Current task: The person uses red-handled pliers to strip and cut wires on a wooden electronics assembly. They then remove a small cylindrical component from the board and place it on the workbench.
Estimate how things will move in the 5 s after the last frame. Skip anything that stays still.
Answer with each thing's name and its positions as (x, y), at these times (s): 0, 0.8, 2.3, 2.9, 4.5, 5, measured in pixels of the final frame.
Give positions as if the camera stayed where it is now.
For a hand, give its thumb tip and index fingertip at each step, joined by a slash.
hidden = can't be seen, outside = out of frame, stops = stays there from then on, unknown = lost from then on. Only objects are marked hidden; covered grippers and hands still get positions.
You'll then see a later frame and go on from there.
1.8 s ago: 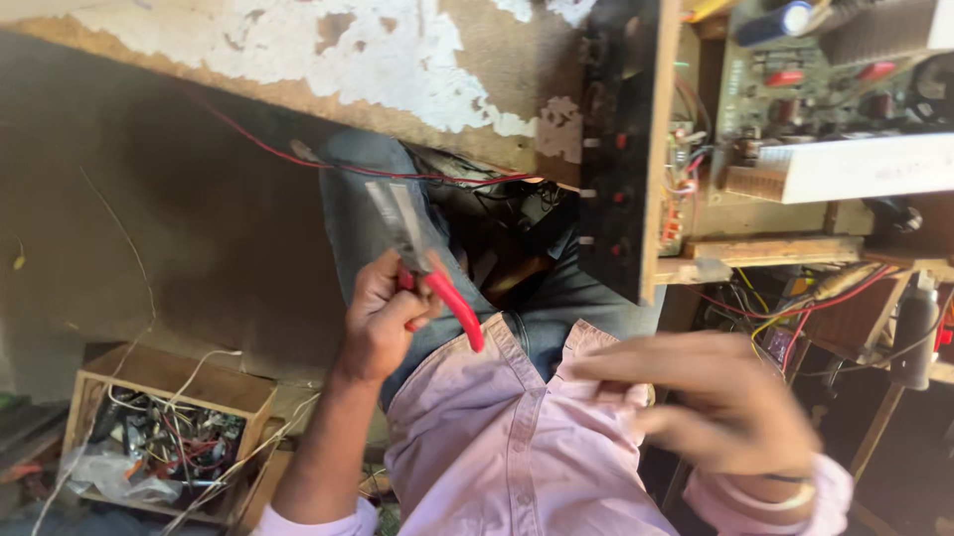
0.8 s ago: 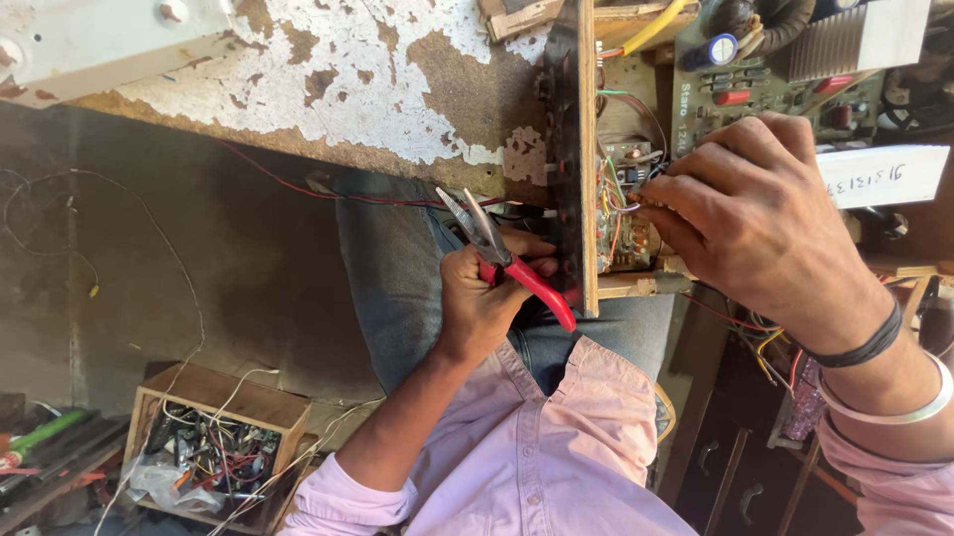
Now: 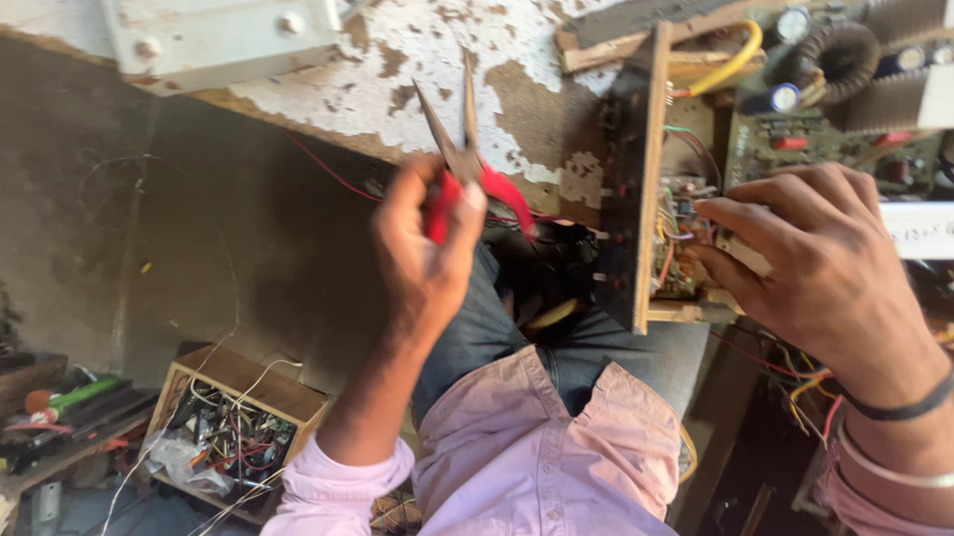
red-handled needle-nose pliers: (465, 173) (455, 122) (462, 71) stops
narrow wooden strip: (641, 30) (641, 30) outside (621, 48) stops
grey metal device casing: (224, 33) (224, 33) (224, 33) (201, 13) hidden hidden
left hand: (473, 198)/(467, 172) (477, 142)/(469, 109) (453, 40)/(454, 50) (389, 107)/(272, 2) unknown
right hand: (695, 256)/(708, 208) (773, 335)/(877, 239) (819, 339)/(886, 259) (811, 322)/(892, 258) (673, 290)/(670, 187) (733, 293)/(713, 204)

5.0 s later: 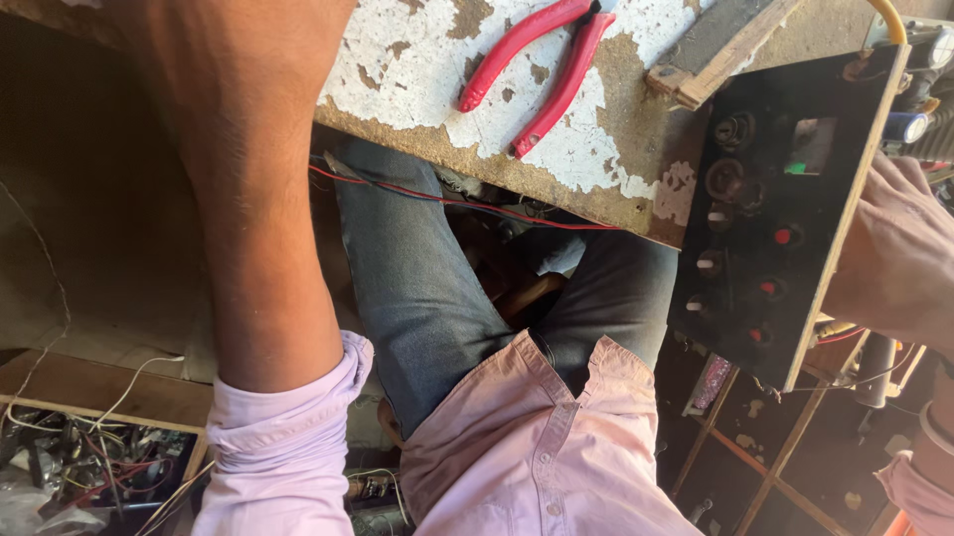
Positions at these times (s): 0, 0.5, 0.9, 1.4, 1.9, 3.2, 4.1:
open wooden amplifier box with circuit boards: (850, 186) (850, 186) (850, 186) (850, 186) (850, 186) (850, 186) (800, 205)
right hand: (792, 290)/(781, 203) (753, 291)/(762, 184) (792, 324)/(828, 229) (871, 351)/(923, 328) (907, 403)/outside outside (909, 283)/outside

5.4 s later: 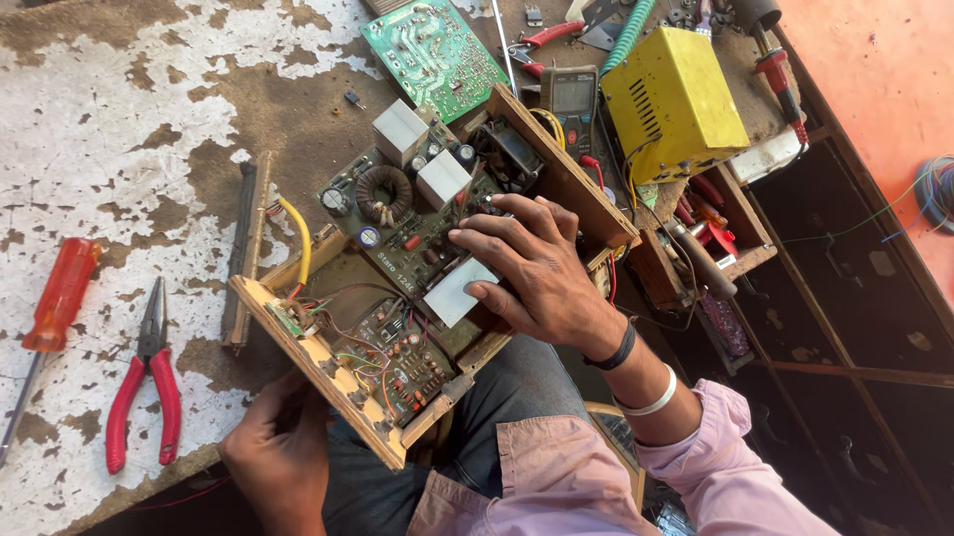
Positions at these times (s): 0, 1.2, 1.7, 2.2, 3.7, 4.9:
open wooden amplifier box with circuit boards: (440, 268) (391, 274) (385, 266) (380, 270) (391, 251) (389, 258)
left hand: (315, 387)/(304, 370) (327, 357)/(332, 350) (336, 352)/(332, 336) (344, 333)/(340, 332) (332, 341)/(328, 328) (328, 333)/(336, 327)
right hand: (469, 290)/(457, 234) (425, 285)/(439, 233) (445, 275)/(455, 219) (437, 275)/(451, 218) (457, 253)/(474, 200) (475, 254)/(475, 205)

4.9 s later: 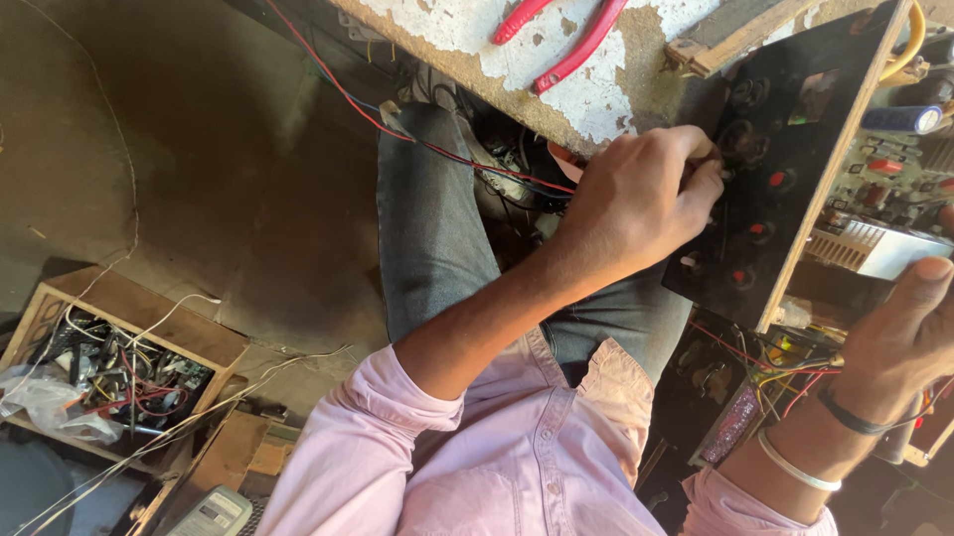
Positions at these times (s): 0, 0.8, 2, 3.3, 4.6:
red-handled needle-nose pliers: (581, 27) (581, 27) (581, 27) (581, 27) (609, 214)
open wooden amplifier box with circuit boards: (850, 179) (855, 168) (826, 221) stops
left hand: (723, 170)/(711, 167) (724, 171)/(705, 165) (708, 240)/(688, 228) (637, 70)/(619, 2) (541, 187)/(544, 177)
right hand: (938, 283)/(936, 226) (929, 272)/(926, 228) outside outside (607, 210)/(570, 178)

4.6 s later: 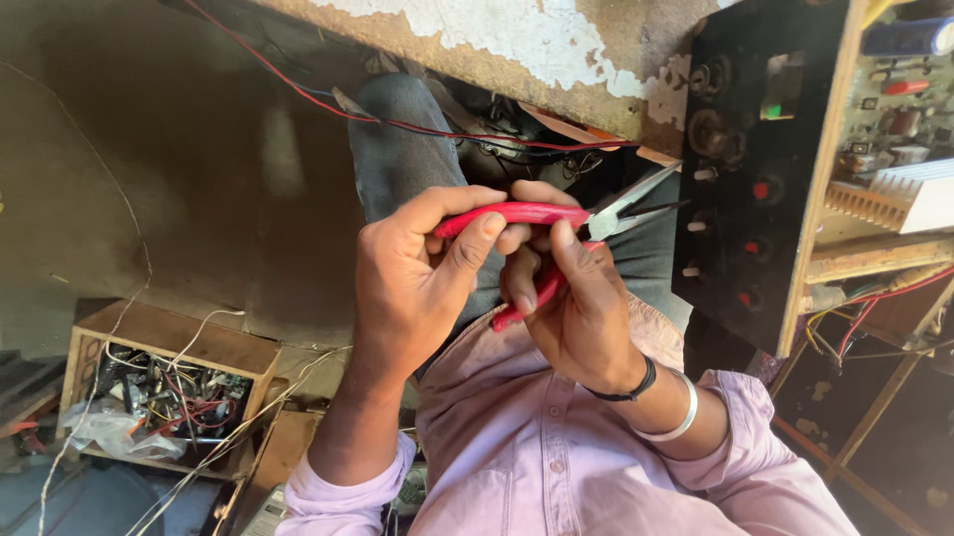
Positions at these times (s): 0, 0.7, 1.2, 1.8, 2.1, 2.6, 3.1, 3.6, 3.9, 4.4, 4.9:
red-handled needle-nose pliers: (581, 226) (589, 208) (589, 207) (594, 197) (590, 193) (590, 198) (596, 196) (588, 200) (587, 198) (681, 417) (817, 309)
open wooden amplifier box with circuit boards: (850, 156) (850, 156) (850, 156) (850, 156) (850, 156) (850, 156) (850, 156) (850, 156) (850, 156) (850, 156) (740, 127)
left hand: (494, 219)/(498, 201) (517, 188)/(520, 170) (524, 187)/(525, 163) (460, 181)/(501, 283) (438, 144)/(516, 286) (438, 148)/(516, 287) (466, 164)/(510, 232) (505, 204)/(519, 246) (501, 234)/(514, 208) (618, 260)/(623, 112) (809, 80)/(826, 35)
right hand: (576, 227)/(532, 192) (594, 198)/(543, 166) (585, 201)/(542, 166) (600, 184)/(554, 146) (587, 181)/(546, 152) (585, 183)/(544, 154) (594, 193)/(551, 163) (600, 206)/(568, 199) (561, 201)/(571, 192) (668, 399)/(659, 369) (895, 306)/(952, 271)

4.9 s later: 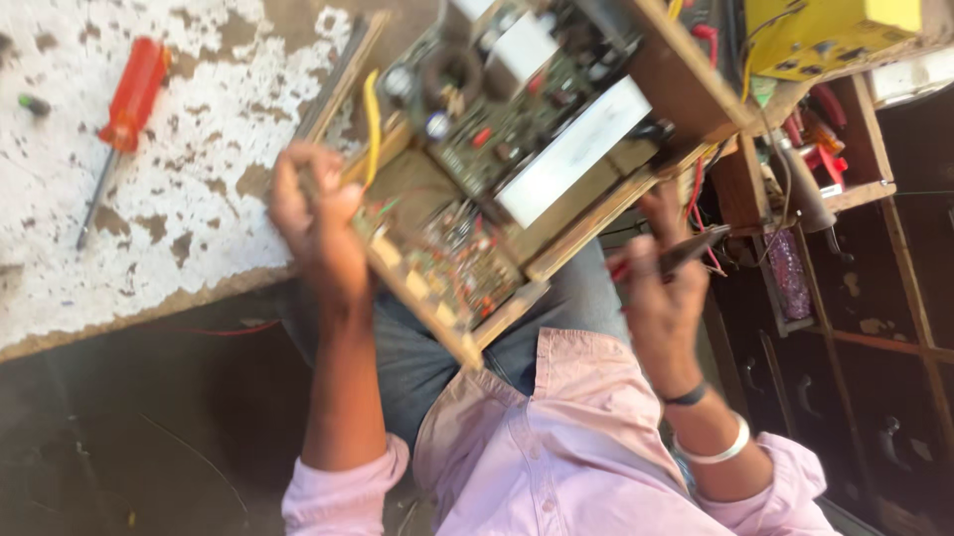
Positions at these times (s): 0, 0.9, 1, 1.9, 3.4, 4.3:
red-handled needle-nose pliers: (668, 258) (665, 220) (702, 256) (552, 319) stops
left hand: (351, 196)/(331, 178) (393, 261)/(380, 255) (407, 254)/(391, 250) (459, 235)/(415, 202) (448, 269)/(469, 234) (432, 264)/(453, 221)
right hand: (642, 240)/(675, 184) (647, 216)/(639, 170) (687, 245)/(663, 221) (553, 373)/(512, 332) (566, 400)/(533, 364) (562, 381)/(517, 360)

